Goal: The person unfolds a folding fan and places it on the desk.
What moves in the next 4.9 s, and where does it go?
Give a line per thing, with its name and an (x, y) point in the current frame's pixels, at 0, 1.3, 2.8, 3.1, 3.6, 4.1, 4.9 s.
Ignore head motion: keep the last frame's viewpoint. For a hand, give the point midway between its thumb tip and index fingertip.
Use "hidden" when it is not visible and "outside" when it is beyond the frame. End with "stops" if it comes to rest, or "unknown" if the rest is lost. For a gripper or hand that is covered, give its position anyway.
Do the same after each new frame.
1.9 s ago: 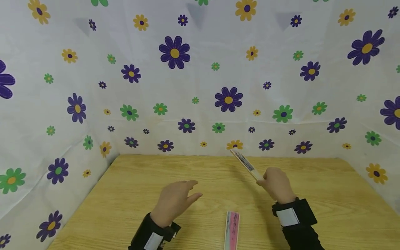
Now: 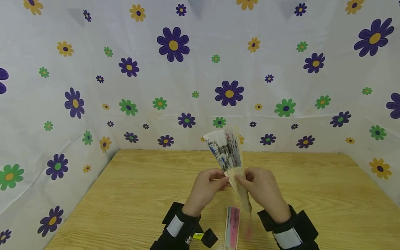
bird and blossom folding fan with tassel: (233, 167) (234, 159) (232, 149) (232, 147) (232, 144) stops
left hand: (221, 175) (215, 171) (207, 166) (206, 164) (205, 161) (201, 160) (201, 163)
right hand: (229, 176) (238, 173) (246, 167) (246, 165) (247, 164) (247, 160) (249, 167)

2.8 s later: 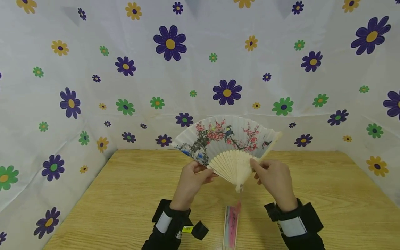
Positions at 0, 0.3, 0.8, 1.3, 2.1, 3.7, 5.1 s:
bird and blossom folding fan with tassel: (230, 149) (230, 146) (230, 143) (228, 141) (230, 143) (294, 182) (294, 182)
pink and white folding fan: (230, 234) (230, 234) (230, 234) (230, 234) (230, 234) (230, 234) (232, 201)
left hand: (205, 166) (204, 164) (202, 161) (199, 159) (199, 162) (236, 189) (221, 223)
right hand: (244, 166) (244, 164) (245, 163) (245, 159) (247, 166) (285, 197) (223, 202)

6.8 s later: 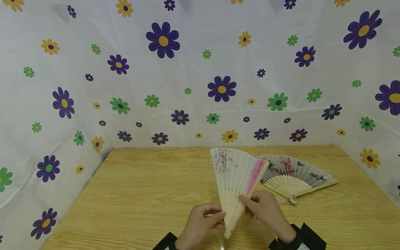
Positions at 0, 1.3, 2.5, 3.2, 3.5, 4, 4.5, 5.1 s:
pink and white folding fan: (234, 189) (228, 184) (226, 174) (224, 172) (220, 169) (217, 167) (215, 165) (213, 164)
left hand: (217, 207) (213, 205) (209, 198) (206, 195) (203, 193) (199, 190) (197, 188) (195, 188)
right hand: (234, 199) (241, 192) (244, 189) (242, 188) (238, 187) (235, 187) stops

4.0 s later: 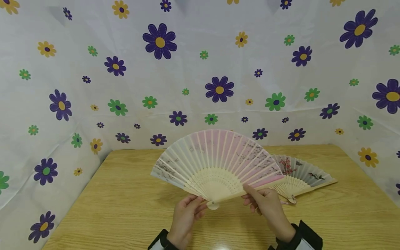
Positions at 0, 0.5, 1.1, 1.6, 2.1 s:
pink and white folding fan: (215, 167) (213, 165) (212, 165) (174, 167) (175, 181)
left hand: (197, 191) (195, 189) (193, 189) (177, 189) (168, 200)
right hand: (234, 188) (234, 188) (234, 188) (210, 191) (190, 184)

